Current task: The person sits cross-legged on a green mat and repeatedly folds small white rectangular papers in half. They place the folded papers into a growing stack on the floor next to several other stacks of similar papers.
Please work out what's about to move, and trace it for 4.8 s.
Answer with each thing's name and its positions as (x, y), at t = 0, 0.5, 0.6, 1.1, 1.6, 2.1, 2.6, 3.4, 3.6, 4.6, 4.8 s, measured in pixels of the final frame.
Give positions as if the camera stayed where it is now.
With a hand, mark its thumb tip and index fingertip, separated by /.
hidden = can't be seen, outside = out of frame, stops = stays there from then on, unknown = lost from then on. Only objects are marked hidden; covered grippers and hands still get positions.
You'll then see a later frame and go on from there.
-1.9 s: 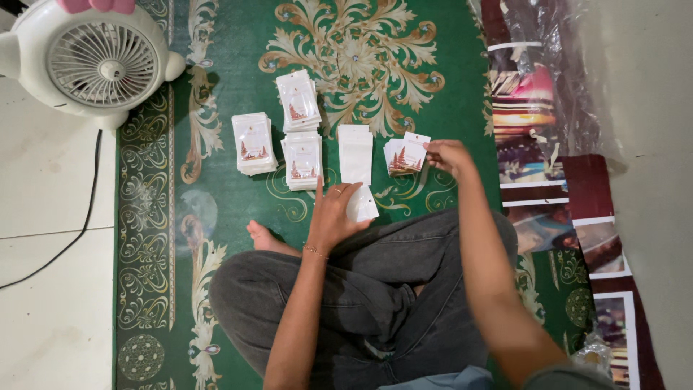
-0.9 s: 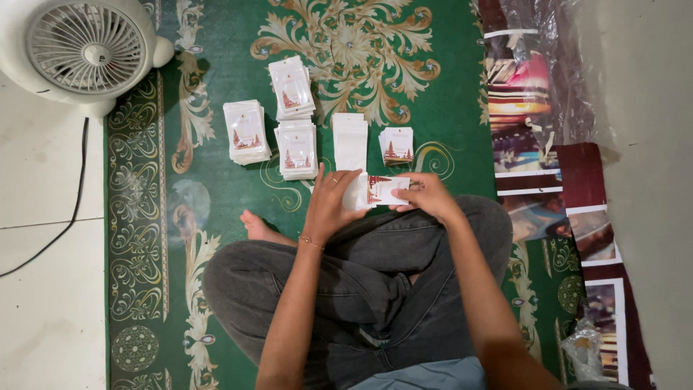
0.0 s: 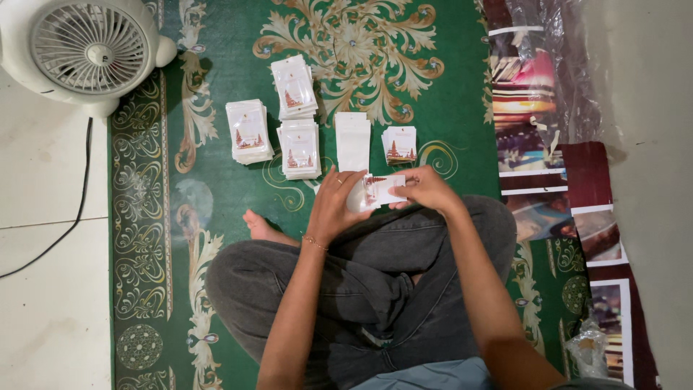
white clear-front plastic pouch: (353, 195) (354, 196) (355, 195) (356, 196) (359, 178) (357, 180) (367, 185) (353, 189) (337, 161) (296, 148) (296, 148)
card with red-brown print: (384, 190) (382, 193) (375, 193) (367, 195) (372, 178) (367, 182) (362, 184) (352, 181) (337, 156) (295, 141) (295, 141)
left hand: (371, 216)/(366, 172) (372, 220)/(370, 175) (371, 217)/(369, 172) (373, 217)/(368, 172) (338, 170)/(324, 155) (350, 180)/(345, 173) (358, 187)/(354, 179) (335, 174)/(324, 163) (289, 172)/(284, 168) (286, 177)/(286, 175) (289, 178)/(288, 174)
right hand: (392, 192)/(386, 178) (390, 195)/(385, 182) (381, 196)/(379, 182) (380, 190)/(381, 184) (390, 179)/(393, 175) (380, 189)/(383, 172) (374, 191)/(377, 180) (373, 195)/(373, 188) (356, 172)/(357, 167) (353, 166)/(356, 146) (363, 179)/(361, 159)

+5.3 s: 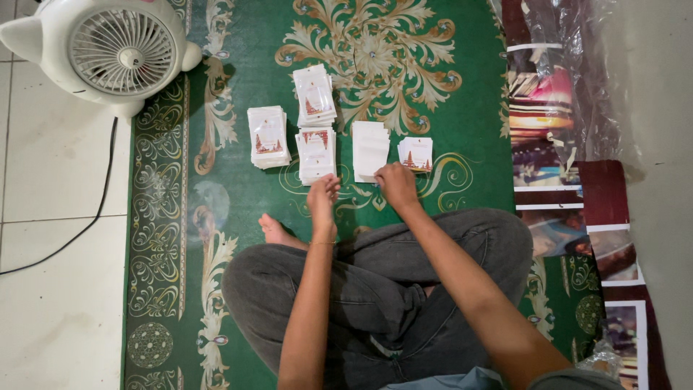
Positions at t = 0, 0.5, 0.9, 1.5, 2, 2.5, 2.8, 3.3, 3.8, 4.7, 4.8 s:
white clear-front plastic pouch: (369, 155) (362, 175) (356, 211) (369, 185) (363, 186) (361, 188) (361, 185) (363, 177) (365, 182) (368, 193) (363, 199)
left hand: (324, 181)/(331, 175) (355, 178)/(356, 181) (357, 192)/(352, 193) (374, 197)/(366, 189) (364, 196)/(361, 198) (363, 194)/(356, 201) (361, 195)/(354, 204) (365, 192)/(361, 199) (349, 174)/(330, 168) (373, 217)/(367, 163) (368, 224)/(373, 174)
right hand: (375, 179)/(377, 178) (371, 187)/(378, 173) (367, 192)/(368, 175) (369, 200)/(371, 193) (367, 195)/(371, 194) (368, 196)/(372, 200) (367, 193)/(368, 195) (370, 194)/(364, 189) (380, 192)/(380, 178) (380, 200)/(380, 190) (377, 205)/(375, 195)

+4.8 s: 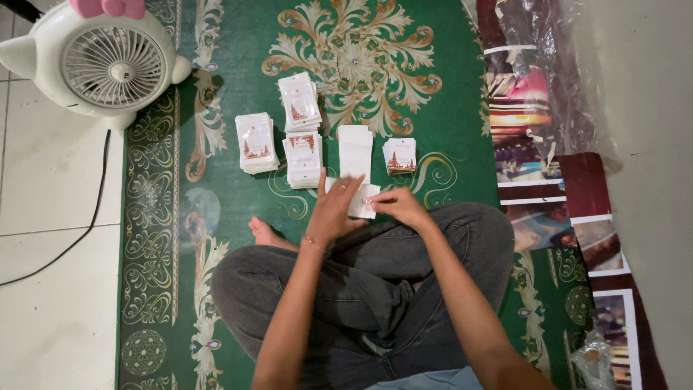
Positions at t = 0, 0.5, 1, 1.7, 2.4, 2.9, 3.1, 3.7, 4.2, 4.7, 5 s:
card with red-brown print: (401, 155) (401, 155) (401, 155) (411, 155) (398, 155) (381, 184) (382, 188) (385, 192) (384, 196) (383, 195) (381, 190)
left hand: (362, 226)/(364, 176) (371, 227)/(368, 192) (366, 219)/(358, 183) (366, 216)/(356, 180) (364, 211)/(352, 175) (363, 212)/(352, 176) (362, 215)/(354, 177) (364, 215)/(357, 177) (365, 219)/(363, 182) stops
right hand: (371, 207)/(368, 198) (371, 210)/(362, 203) (402, 160)/(405, 154) (417, 153)/(424, 152) (407, 165)/(411, 153) (392, 188)/(392, 170) (393, 190)/(390, 174) (397, 192)/(391, 179) (395, 195)/(387, 183) (394, 195)/(384, 180) (389, 197)/(385, 164)

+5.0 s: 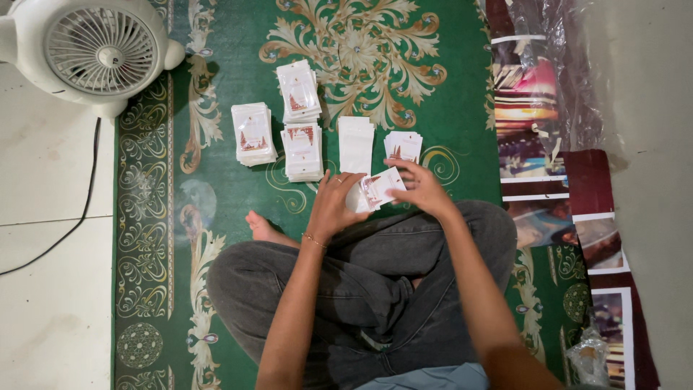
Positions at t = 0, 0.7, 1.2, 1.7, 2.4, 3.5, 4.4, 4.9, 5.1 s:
white clear-front plastic pouch: (354, 197) (355, 199) (355, 199) (353, 198) (354, 199) (368, 186) (362, 191) (356, 164) (330, 138)
card with red-brown print: (383, 187) (381, 193) (381, 191) (379, 194) (367, 198) (371, 186) (357, 192) (354, 171) (328, 145)
left hand: (367, 216)/(365, 175) (367, 221)/(369, 178) (372, 220)/(368, 179) (370, 219)/(367, 176) (375, 223)/(372, 179) (360, 191)/(348, 171) (356, 185)/(352, 180) (336, 174)/(330, 169) (294, 172)/(289, 169)
right hand: (390, 194)/(387, 158) (388, 208)/(383, 200) (385, 210)/(378, 205) (385, 202)/(387, 168) (376, 196)/(379, 192) (372, 195)/(375, 183) (382, 191)/(386, 185) (366, 172)/(369, 172) (340, 148)/(345, 149)

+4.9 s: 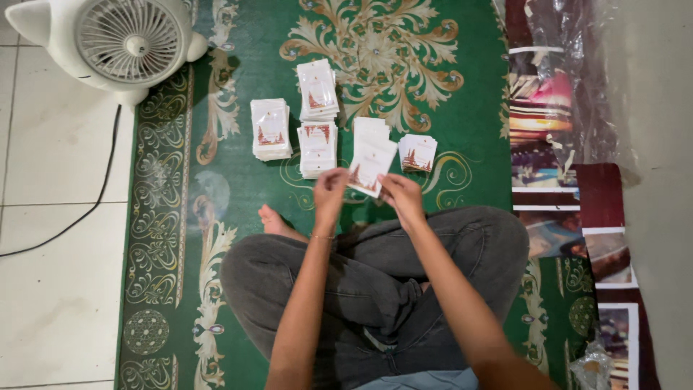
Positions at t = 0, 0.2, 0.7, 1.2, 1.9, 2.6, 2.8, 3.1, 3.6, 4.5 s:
white clear-front plastic pouch: (370, 167) (345, 139) (322, 149) stops
card with red-brown print: (368, 173) (342, 146) (321, 153) stops
white clear-front plastic pouch: (369, 134) (369, 134) (369, 134) (369, 134) (376, 147) (381, 204) (383, 176) (380, 183) (377, 184) (386, 177)
left hand: (350, 175)/(344, 170) (308, 171)/(304, 168) (314, 171)/(305, 164) (324, 171)/(315, 164) (350, 177)/(352, 177) (376, 192)/(373, 188) (367, 178)/(357, 167) (382, 191)/(374, 198) (378, 191)/(366, 201) (368, 176)/(338, 162)
right hand: (379, 176)/(382, 176) (354, 150)/(359, 151) (335, 153)/(341, 150) (367, 179)/(372, 156) (374, 168)/(382, 168) (390, 189)/(387, 188) (391, 188)/(392, 182) (378, 197)/(380, 190) (378, 193)/(380, 190) (394, 187)/(396, 177)

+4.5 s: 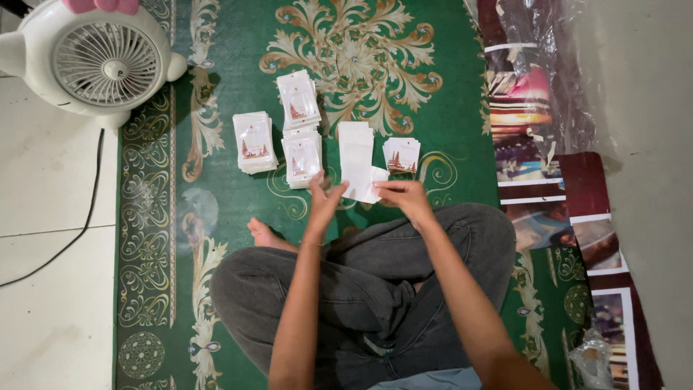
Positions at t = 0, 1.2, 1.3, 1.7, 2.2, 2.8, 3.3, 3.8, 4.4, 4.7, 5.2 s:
white clear-front plastic pouch: (364, 183) (359, 186) (358, 185) (356, 188) (358, 206) stops
card with red-brown print: (403, 154) (403, 154) (403, 154) (403, 154) (403, 154) (403, 154) (403, 154) (404, 158) (387, 169) (377, 181) (384, 186)
left hand: (350, 182)/(320, 171) (344, 184)/(336, 176) (345, 185)/(336, 176) (358, 196)/(335, 156) (374, 230)/(371, 187) (373, 229)/(372, 191) (372, 225)/(365, 190) (370, 224)/(364, 188) (376, 220)/(364, 184) stops
right hand: (376, 191)/(378, 181) (381, 199)/(381, 188) (381, 195)/(380, 184) (378, 195)/(376, 185) (368, 212)/(364, 205) (370, 215)/(365, 200) (393, 176)/(396, 171) (408, 156)/(423, 148) (398, 176)/(400, 169) (380, 195)/(395, 171) (384, 204)/(382, 185)

